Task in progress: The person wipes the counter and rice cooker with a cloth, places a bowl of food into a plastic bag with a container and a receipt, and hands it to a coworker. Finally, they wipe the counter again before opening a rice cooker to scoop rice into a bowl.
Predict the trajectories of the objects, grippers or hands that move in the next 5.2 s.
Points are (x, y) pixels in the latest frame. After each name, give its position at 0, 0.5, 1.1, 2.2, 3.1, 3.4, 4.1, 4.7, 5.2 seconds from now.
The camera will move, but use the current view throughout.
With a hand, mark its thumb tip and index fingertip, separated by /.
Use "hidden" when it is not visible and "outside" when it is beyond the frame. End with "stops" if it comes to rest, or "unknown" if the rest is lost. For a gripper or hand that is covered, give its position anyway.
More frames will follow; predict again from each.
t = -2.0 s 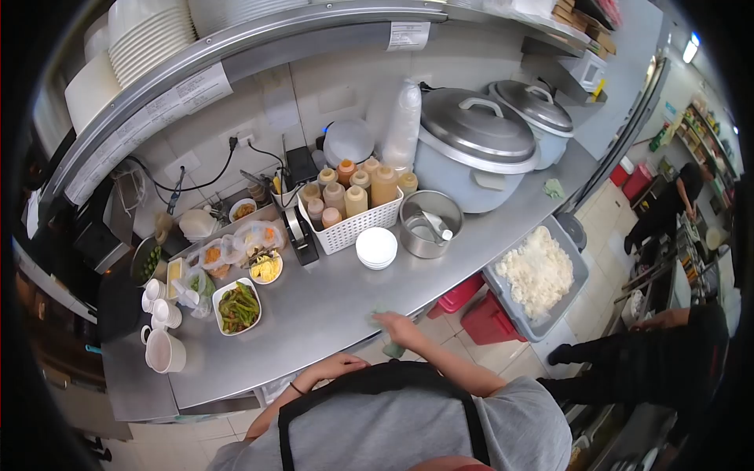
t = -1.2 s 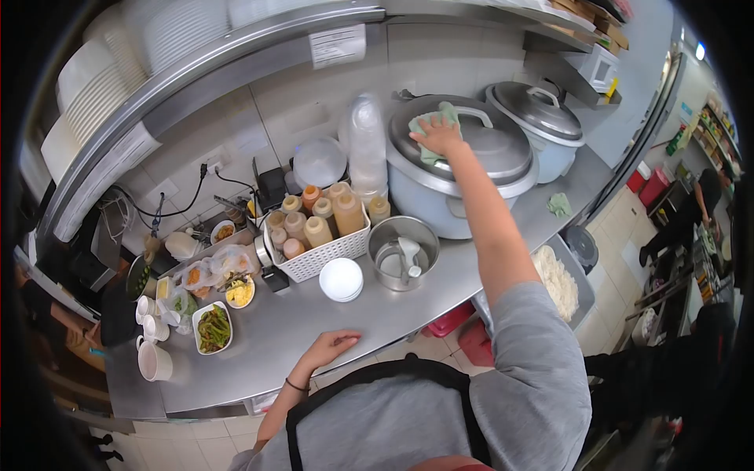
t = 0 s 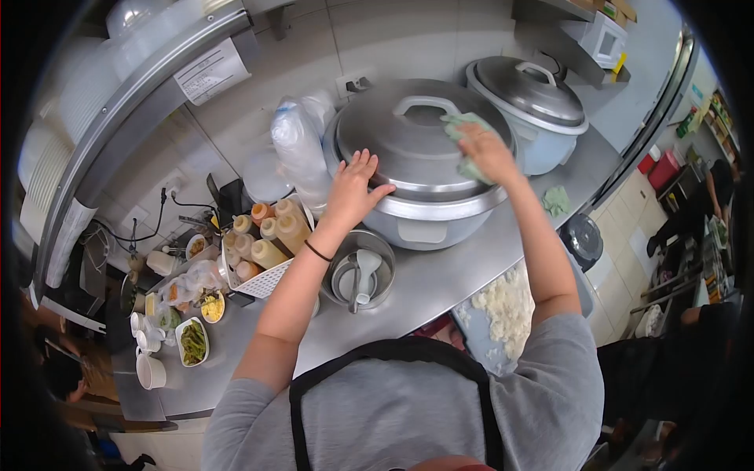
green wiping cloth: (471, 146) (498, 187) hidden (521, 217) (503, 203) (530, 196) (458, 263) (296, 373) (245, 434)
right hand: (462, 139)/(461, 124) (491, 183)/(504, 164) (494, 208)/(486, 201) (522, 206)/(536, 199) (508, 185)/(504, 182) (530, 187)/(541, 183) (455, 265)/(459, 246) (309, 386)/(289, 373) (243, 425)/(231, 426)

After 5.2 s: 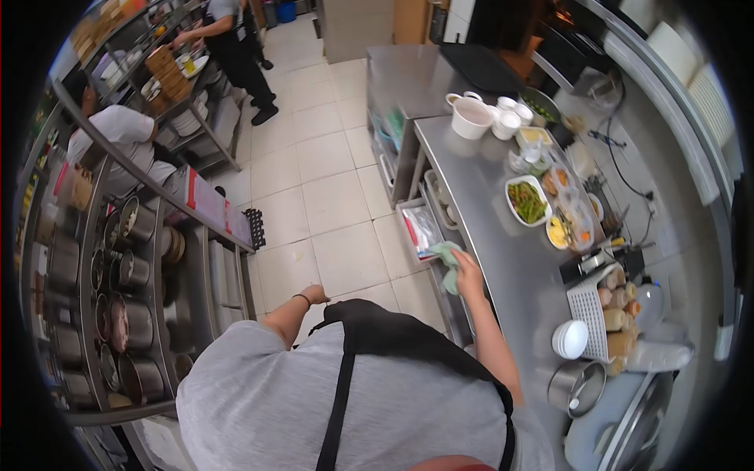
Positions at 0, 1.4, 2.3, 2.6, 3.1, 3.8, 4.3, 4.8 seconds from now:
green wiping cloth: (449, 264) (396, 140) (394, 70) (378, 54) (425, 66) (417, 112) (437, 126) (532, 292)
left hand: (331, 297)/(319, 296) (299, 230)/(290, 235) (294, 168)/(287, 175) (300, 139)/(295, 146) (301, 147)/(295, 152) (305, 151)/(299, 154) (361, 144)/(359, 146) (438, 178)/(437, 181)
right hand: (463, 266)/(458, 248) (400, 132)/(388, 124) (375, 66)/(386, 56) (365, 50)/(375, 42) (413, 55)/(423, 51) (399, 106)/(408, 101) (428, 116)/(441, 115) (538, 287)/(545, 284)

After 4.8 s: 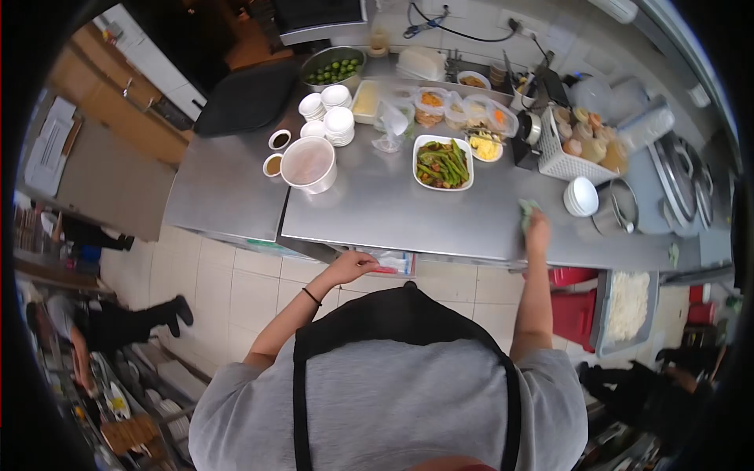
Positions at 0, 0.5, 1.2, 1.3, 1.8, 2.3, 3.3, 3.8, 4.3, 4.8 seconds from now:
green wiping cloth: (528, 215) (522, 194) stops
clear round plastic lid: hidden hidden hidden hidden hidden hidden hidden (501, 76) (207, 174) (202, 194)
left hand: (376, 263)/(374, 261) (373, 250)/(373, 248) (322, 181)/(328, 171) (313, 156)/(321, 140) (421, 70)/(435, 46) (679, 92)/(697, 73) unknown
right hand: (531, 213)/(532, 203) (516, 166)/(527, 150) (533, 148)/(536, 140) (545, 144)/(547, 134) unknown

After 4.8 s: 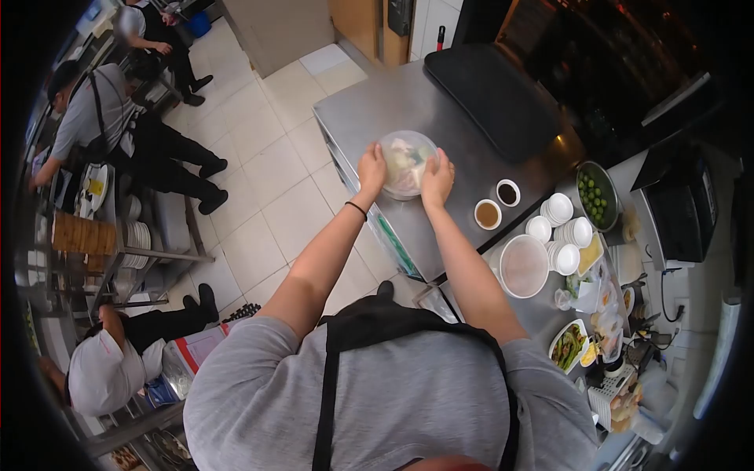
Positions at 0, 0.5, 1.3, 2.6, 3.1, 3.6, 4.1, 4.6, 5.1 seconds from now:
clear round plastic lid: (405, 162) (404, 162) (405, 163) (489, 324) (530, 332) (538, 340) stops
clear plastic tub of food: (404, 168) (404, 168) (404, 168) (490, 327) (531, 338) stops
strip of clear tape: hidden hidden hidden hidden hidden hidden (580, 414) (575, 408) (534, 340)
left hand: (379, 141)/(377, 140) (394, 127)/(388, 136) (404, 125)/(404, 135) (486, 302)/(493, 299) (543, 319)/(538, 310) (595, 397)/(595, 394) (606, 388)/(600, 384) (612, 379)/(619, 366) (548, 296)/(555, 286)
right hand: (430, 156)/(438, 148) (434, 138)/(435, 146) (428, 134)/(431, 147) (516, 345)/(520, 327) (559, 374)/(566, 363) (606, 382)/(609, 381) (559, 440)/(558, 436) (546, 431)/(545, 431) (520, 378)/(518, 378)

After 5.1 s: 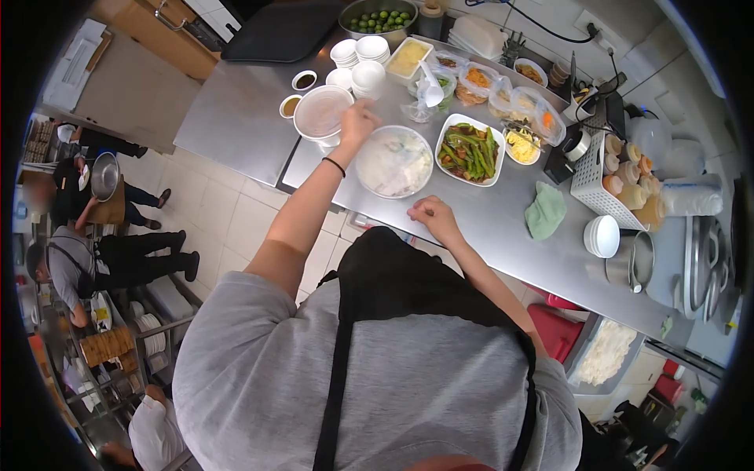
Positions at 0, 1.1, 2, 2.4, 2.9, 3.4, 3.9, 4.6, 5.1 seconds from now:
clear plastic bag: hidden hidden hidden (682, 117) (266, 265) (204, 206) (282, 228) (283, 254) (325, 258)
left hand: (371, 116)/(372, 102) (378, 121)/(383, 134) (339, 144)/(333, 146) (420, 173)/(399, 143) (368, 257)/(330, 224) (209, 294)/(201, 285) (216, 279)/(236, 285) (254, 233)/(245, 217) (270, 245)/(261, 227)
right hand: (410, 211)/(413, 214) (650, 141)/(656, 134) (715, 139)/(717, 141) (699, 131)/(691, 126) (379, 294)/(257, 244) (287, 241)/(268, 203) (384, 152)/(371, 119) (286, 278)/(275, 270) (373, 260)/(373, 256)

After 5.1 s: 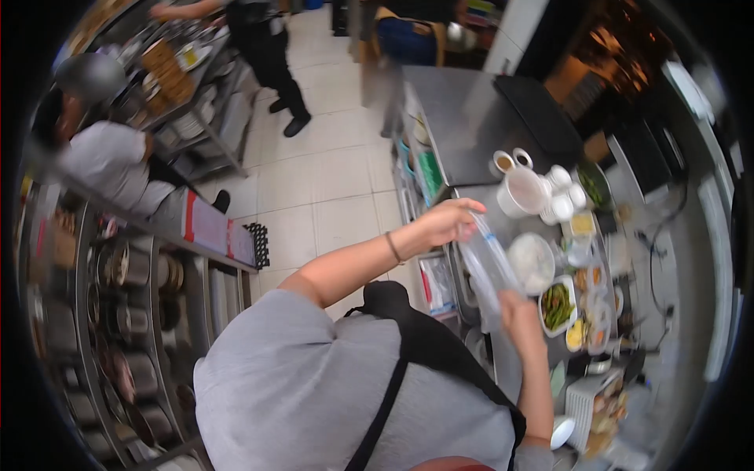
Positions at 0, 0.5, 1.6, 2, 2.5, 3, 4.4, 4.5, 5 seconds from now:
clear round plastic lid: (531, 263) (531, 263) (572, 239) (525, 251) (520, 260) (520, 268) stops
clear plastic tub of food: (529, 264) (529, 264) (567, 243) (520, 254) (516, 263) (515, 271) stops
clear plastic bag: (489, 266) (465, 307) (516, 272) (503, 269) (505, 276) (530, 260) (525, 268) (529, 268) (535, 273)
left hand: (473, 218)/(480, 204) (436, 276)/(451, 272) (497, 255)/(509, 236) (498, 263)/(513, 240) (495, 262)/(497, 250) (542, 240)/(543, 237) (522, 281)/(536, 254) (534, 282)/(543, 262) (551, 266)/(557, 267)
right hand: (508, 299)/(507, 297) (527, 305)/(533, 296) (578, 275)/(592, 255) (531, 278)/(540, 263) (535, 284)/(544, 267) (539, 264)/(550, 249) (535, 249)/(534, 245) (528, 252)/(527, 248) (531, 259)/(548, 255)

